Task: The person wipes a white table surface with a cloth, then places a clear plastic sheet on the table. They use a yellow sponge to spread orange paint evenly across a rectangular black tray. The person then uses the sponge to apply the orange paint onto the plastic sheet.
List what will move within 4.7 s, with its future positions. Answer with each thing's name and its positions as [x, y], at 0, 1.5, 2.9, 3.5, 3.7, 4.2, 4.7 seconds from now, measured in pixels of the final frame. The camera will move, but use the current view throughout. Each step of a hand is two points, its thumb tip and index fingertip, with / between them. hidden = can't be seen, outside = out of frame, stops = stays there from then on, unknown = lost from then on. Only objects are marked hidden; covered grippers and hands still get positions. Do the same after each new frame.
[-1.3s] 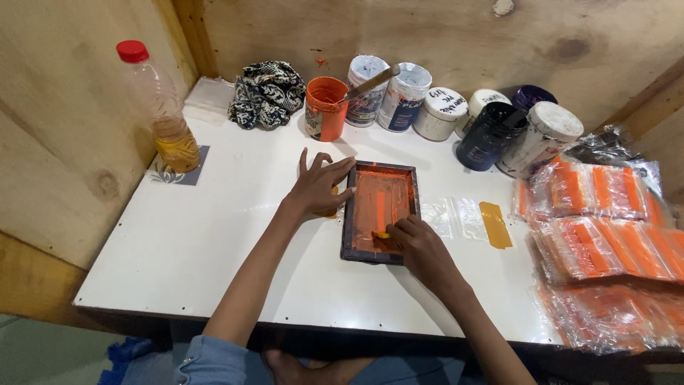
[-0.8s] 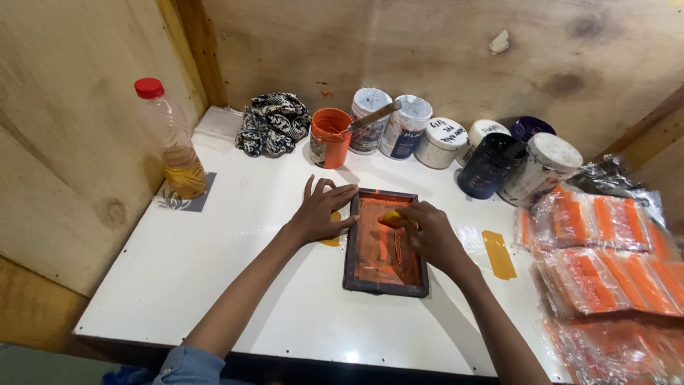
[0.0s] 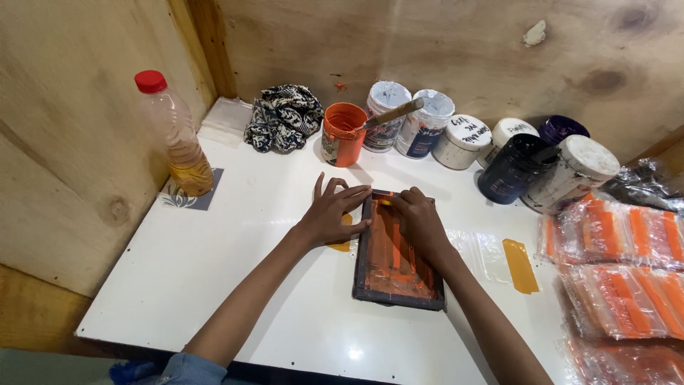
yellow sponge squeegee: [384, 200] [398, 201] [421, 230] [427, 220] [427, 221] [429, 215] [429, 215]
left hand: [372, 223]/[372, 191] [370, 224]/[371, 192] [370, 221]/[364, 191] [375, 231]/[362, 207] stops
right hand: [392, 206]/[387, 203] [409, 206]/[403, 203] [430, 234]/[427, 224] [439, 221]/[427, 216] [441, 220]/[428, 212] [437, 227]/[431, 204] [428, 225]/[428, 205]

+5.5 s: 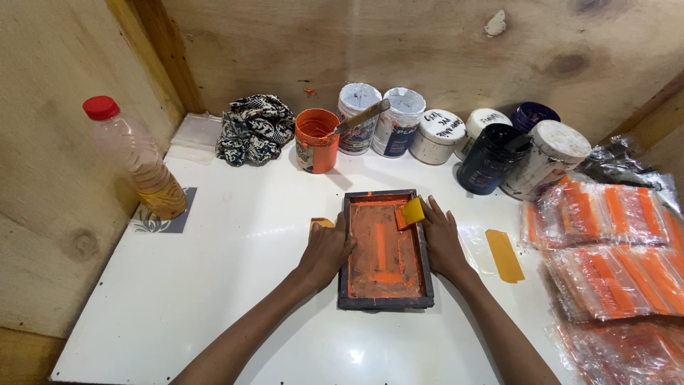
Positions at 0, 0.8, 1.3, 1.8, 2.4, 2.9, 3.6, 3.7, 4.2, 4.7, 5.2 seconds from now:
black rectangular screen frame with orange paint: [385, 249] [382, 245] [352, 216] [315, 201] [312, 199] [370, 230] [425, 211] [417, 214] [389, 243] [386, 247] [386, 249]
clear plastic sheet: [473, 248] [472, 247] [409, 240] [432, 247] [413, 248] [472, 251] [351, 247] [347, 244] [332, 241] stops
left hand: [349, 236]/[342, 218] [348, 234]/[342, 216] [321, 205]/[309, 183] [273, 189]/[264, 169] [267, 187]/[273, 186] [336, 216]/[322, 196] [321, 230]/[323, 227] [322, 227]/[319, 222] [316, 227]/[310, 211] stops
right hand: [409, 231]/[408, 207] [413, 236]/[409, 207] [415, 222]/[415, 203] [360, 271]/[355, 259] [340, 292]/[323, 257] [404, 228]/[405, 209] [463, 217]/[458, 203] [454, 221]/[451, 207] [425, 243]/[425, 229] [419, 249]/[422, 236] [419, 251]/[421, 238]

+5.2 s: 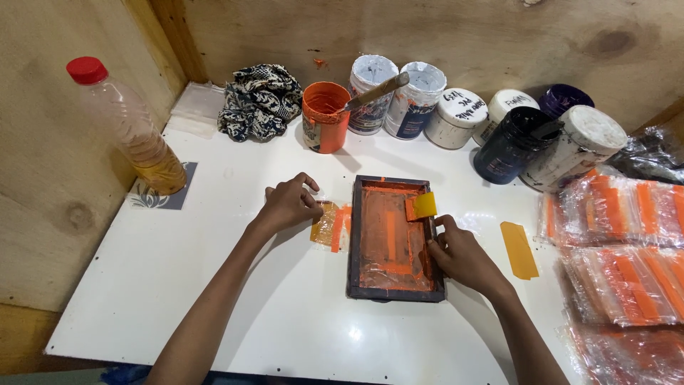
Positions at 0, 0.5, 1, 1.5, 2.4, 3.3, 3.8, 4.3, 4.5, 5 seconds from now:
yellow sponge squeegee: [422, 206] [422, 206] [422, 206] [422, 212] [402, 196] [390, 218] [390, 250] [391, 292] [399, 297] [398, 200]
clear plastic sheet: [337, 227] [337, 226] [473, 259] stops
left hand: [325, 213]/[316, 193] [324, 213]/[315, 192] [325, 203]/[316, 173] [376, 295]/[368, 211] [378, 300]/[369, 210] [378, 293]/[367, 209] [377, 293]/[368, 209] [373, 295]/[367, 212] [373, 304]/[366, 213] [373, 308]/[364, 211]
right hand: [431, 242]/[433, 228] [428, 243]/[433, 229] [441, 211]/[447, 208] [425, 207]/[435, 197] [408, 187]/[407, 180] [393, 209]/[391, 204] [402, 236]/[393, 232] [408, 276]/[396, 269] [415, 281]/[405, 276] [410, 190]/[401, 181]

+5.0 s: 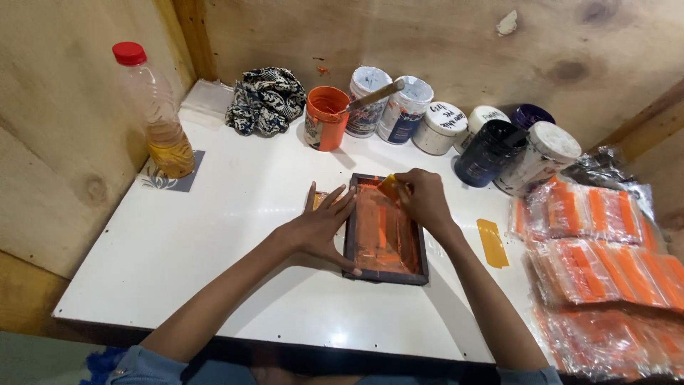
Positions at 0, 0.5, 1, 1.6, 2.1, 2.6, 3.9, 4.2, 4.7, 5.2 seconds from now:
yellow sponge squeegee: [389, 187] [375, 182] [372, 184] [366, 210] [377, 245] [395, 217] [379, 210] [379, 226] [383, 248] [398, 225]
right hand: [397, 184]/[390, 176] [377, 185]/[376, 183] [375, 187]/[375, 187] [381, 208]/[368, 209] [395, 246]/[380, 240] [405, 219]/[393, 213] [392, 211]/[383, 211] [396, 229]/[385, 227] [397, 255]/[387, 242] [412, 230]/[403, 224]

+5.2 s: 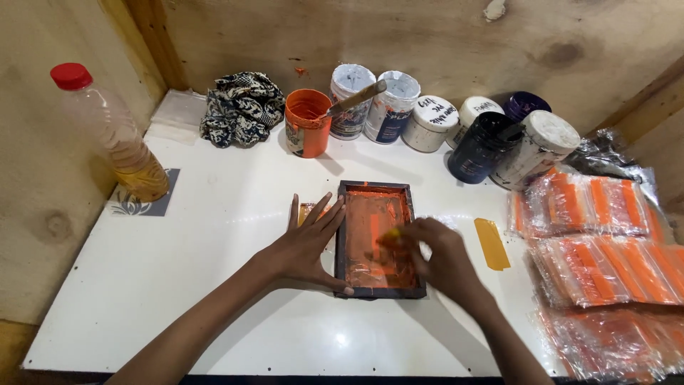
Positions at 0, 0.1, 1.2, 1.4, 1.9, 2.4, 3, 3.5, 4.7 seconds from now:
yellow sponge squeegee: [390, 236] [394, 211] [381, 214] [376, 213] [373, 237] [375, 264] [405, 204] [404, 208] [404, 209]
clear plastic sheet: [309, 213] [309, 213] [309, 213] [309, 213] [309, 213] [309, 213] [309, 213] [323, 229] [322, 228]
left hand: [353, 297]/[347, 210] [352, 296]/[347, 209] [353, 297]/[346, 210] [354, 298]/[347, 210] [354, 298]/[347, 212] [350, 297]/[345, 206] [308, 207]/[309, 206] [312, 218]/[315, 205] [305, 227]/[309, 193]
right hand: [406, 241]/[395, 235] [408, 214]/[398, 211] [387, 223]/[386, 219] [379, 219]/[377, 218] [382, 238]/[378, 236] [379, 273]/[377, 262] [412, 203]/[416, 186] [408, 208]/[413, 189] [411, 231]/[406, 204]

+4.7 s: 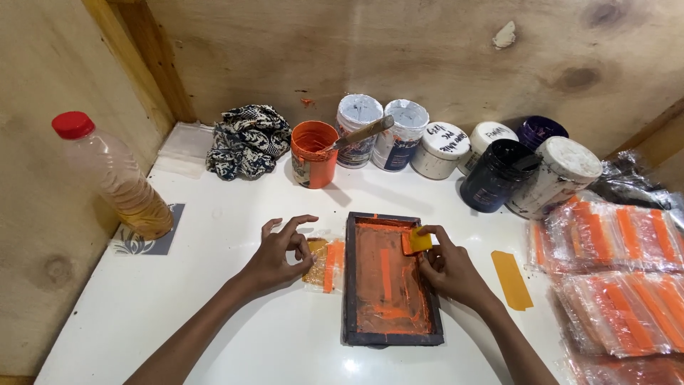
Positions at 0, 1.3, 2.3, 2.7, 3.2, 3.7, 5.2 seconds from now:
black rectangular screen frame with orange paint: [390, 278] [396, 277] [434, 252] [409, 260] [395, 268] stops
yellow sponge squeegee: [417, 241] [419, 241] [454, 222] [435, 226] [420, 233] [420, 234] [394, 215]
left hand: [312, 263]/[317, 226] [313, 264]/[318, 228] [292, 255]/[297, 218] [291, 251]/[295, 216] [292, 247]/[293, 215] [323, 275]/[326, 238] [358, 334]/[359, 261]
right hand: [425, 264]/[419, 235] [426, 266]/[423, 237] [459, 246]/[460, 218] [443, 250]/[441, 223] [429, 255]/[426, 227] [426, 256]/[427, 225] [402, 215]/[400, 211]

